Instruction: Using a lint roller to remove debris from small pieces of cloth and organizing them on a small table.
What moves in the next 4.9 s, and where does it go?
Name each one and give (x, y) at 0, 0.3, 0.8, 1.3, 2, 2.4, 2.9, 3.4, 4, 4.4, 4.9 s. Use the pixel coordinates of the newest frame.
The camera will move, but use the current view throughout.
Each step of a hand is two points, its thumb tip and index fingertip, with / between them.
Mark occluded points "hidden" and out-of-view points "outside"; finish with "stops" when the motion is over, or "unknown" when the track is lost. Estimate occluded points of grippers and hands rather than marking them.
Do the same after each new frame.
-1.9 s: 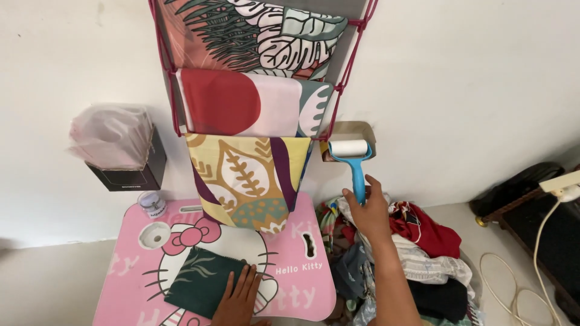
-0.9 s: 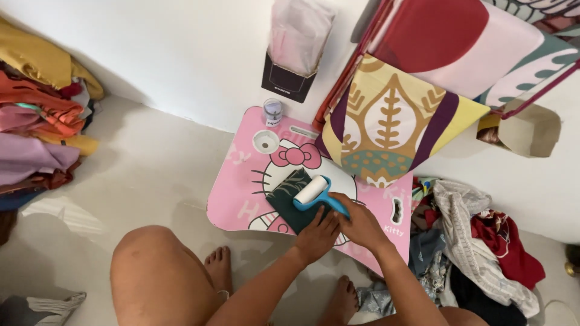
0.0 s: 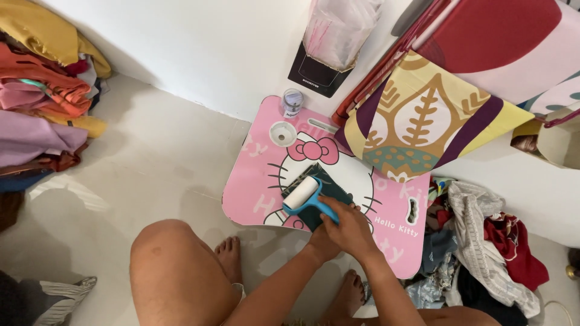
blue lint roller: (311, 200) (322, 193) (322, 181) (365, 185) (341, 215) (349, 238) (344, 207) (345, 218) (379, 225) (328, 217) (306, 189)
dark green leaf-print cloth: (317, 196) (309, 201) (311, 201) (326, 212) (319, 204) (323, 202) (318, 206) (318, 205) (320, 206) (314, 194) (306, 201)
left hand: (349, 238)/(351, 229) (343, 241)/(349, 225) (347, 243)/(358, 223) (319, 196)/(320, 174) (309, 194)/(311, 174) (311, 195)/(312, 174) (309, 195)/(309, 174) (310, 197)/(310, 176) (322, 207)/(321, 181) (331, 243)/(330, 232) (338, 233)/(337, 232)
right hand: (324, 218)/(318, 200) (338, 213)/(333, 193) (335, 197)/(330, 182) (379, 198)/(377, 187) (352, 228)/(351, 218) (359, 250)/(359, 240) (352, 219)/(353, 209) (354, 232)/(356, 222) (389, 241)/(391, 229) (333, 228)/(335, 216) (313, 194)/(314, 186)

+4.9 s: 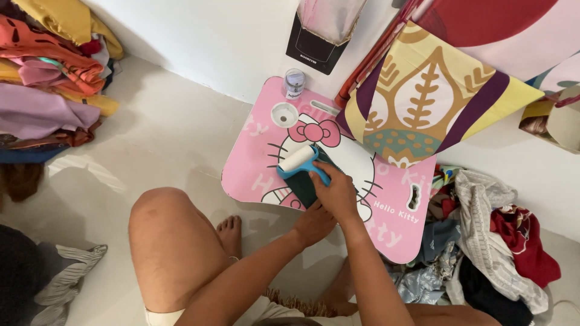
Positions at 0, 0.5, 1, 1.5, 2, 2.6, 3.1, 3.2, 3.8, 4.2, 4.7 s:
blue lint roller: (305, 167) (309, 186) (314, 161) (339, 178) (318, 153) (340, 181) (356, 198) (341, 195) (392, 216) outside (563, 139)
dark green leaf-print cloth: (306, 181) (319, 175) (307, 180) (312, 181) (310, 182) (319, 191) (319, 185) (317, 184) (328, 188) (320, 187) (315, 187)
left hand: (337, 213)/(336, 212) (332, 217)/(330, 220) (345, 230)/(347, 201) (343, 241)/(348, 208) (346, 244)/(348, 209) (308, 176)/(313, 157) (310, 177)/(313, 158) (310, 177)/(313, 158) (314, 177)/(317, 158) (304, 176)/(308, 156) (303, 172)/(298, 148)
right hand: (312, 172)/(314, 165) (314, 196)/(316, 186) (325, 171)/(325, 160) (349, 186)/(349, 177) (327, 159)/(327, 151) (348, 191)/(349, 182) (367, 211)/(367, 201) (350, 208)/(349, 197) (407, 231)/(406, 219) outside (565, 157)/(568, 150)

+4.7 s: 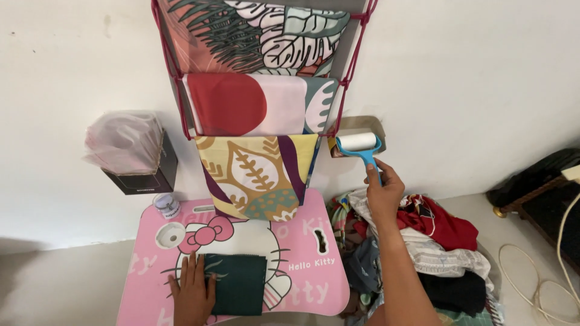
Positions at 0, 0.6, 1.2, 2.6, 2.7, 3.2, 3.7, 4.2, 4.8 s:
blue lint roller: (365, 155) (365, 164) (365, 164) (365, 164) (365, 164) (367, 158) (317, 211) (233, 283) (210, 276)
dark green leaf-print cloth: (233, 283) (237, 283) (236, 287) (234, 269) (233, 268) (233, 270) (231, 271) (230, 267) (229, 277)
left hand: (214, 277)/(200, 257) (217, 266)/(215, 246) (216, 271)/(213, 261) (292, 298)/(278, 270) (292, 295)/(275, 267) (291, 300)/(276, 273) (296, 307)/(280, 277) (295, 312)/(277, 282) (292, 312)/(278, 283)
right hand: (370, 168)/(373, 161) (286, 231)/(283, 219) (264, 273)/(268, 263) (319, 225)/(321, 219) (353, 203)/(358, 196) (367, 180)/(375, 165) (334, 231)/(333, 205) (248, 290)/(240, 278) (229, 283)/(220, 266)

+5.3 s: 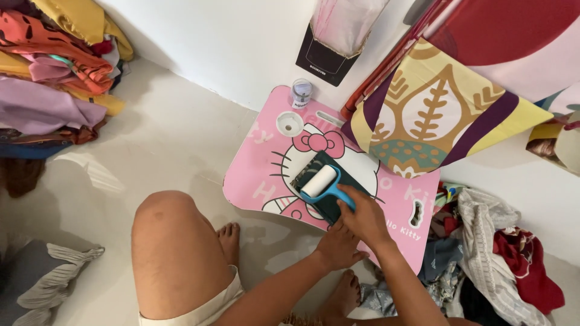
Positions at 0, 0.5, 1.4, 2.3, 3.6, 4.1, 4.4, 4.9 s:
blue lint roller: (330, 188) (355, 187) (370, 195) (361, 221) outside stops
dark green leaf-print cloth: (324, 188) (322, 190) (332, 192) (334, 188) (333, 194) (343, 191) (337, 196) (343, 194)
left hand: (365, 254)/(365, 224) (368, 256)/(365, 222) (324, 206)/(317, 181) (320, 201)/(314, 179) (309, 186)/(305, 173) (314, 184)/(305, 177) (309, 187)/(302, 184) (317, 173)/(317, 177)
right hand: (342, 206)/(339, 186) (369, 202)/(367, 185) (375, 211)/(375, 195) (371, 237)/(366, 220) (561, 188)/outside outside (364, 217)/(378, 189) (313, 204)/(328, 179)

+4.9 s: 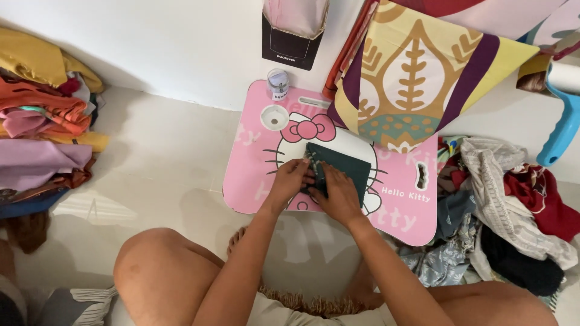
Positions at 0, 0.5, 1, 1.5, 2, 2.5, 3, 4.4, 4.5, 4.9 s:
dark green leaf-print cloth: (339, 175) (337, 175) (338, 187) (341, 184) (325, 175) (333, 181) (338, 178) (338, 188) stops
left hand: (307, 160)/(309, 163) (330, 193)/(326, 191) (312, 179)/(301, 170) (317, 179)/(309, 162) (307, 191)/(285, 174) (283, 200)/(283, 195) (318, 226)/(317, 222) (314, 213)/(312, 212) (314, 210)/(311, 207) (310, 194)/(305, 191)
right hand: (311, 191)/(320, 163) (352, 157)/(351, 163) (384, 169)/(385, 169) (381, 176)/(396, 166) (400, 208)/(401, 196) (336, 231)/(333, 229) (376, 207)/(379, 198) (359, 233)/(362, 237) stops

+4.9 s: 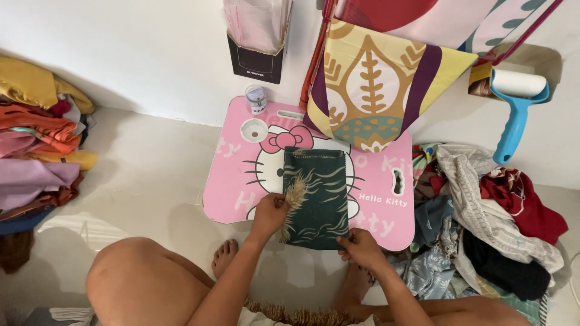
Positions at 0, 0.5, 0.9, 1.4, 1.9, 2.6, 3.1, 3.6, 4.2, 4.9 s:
left hand: (288, 204)/(284, 202) (286, 190)/(281, 183) (292, 188)/(285, 180) (294, 171)/(288, 159) (296, 168)/(296, 161) (297, 162)/(296, 152) (298, 162)/(298, 154) (299, 161)/(302, 148) (299, 160)/(297, 140) (299, 161)/(302, 139)
right hand: (339, 239)/(343, 245) (341, 239)/(349, 243) (344, 237)/(356, 243) (333, 204)/(338, 184) (327, 203)/(332, 188) (333, 171)/(336, 159) (333, 169)/(337, 167) (336, 171)/(334, 166) (339, 166)/(345, 156) (338, 165)/(334, 153)

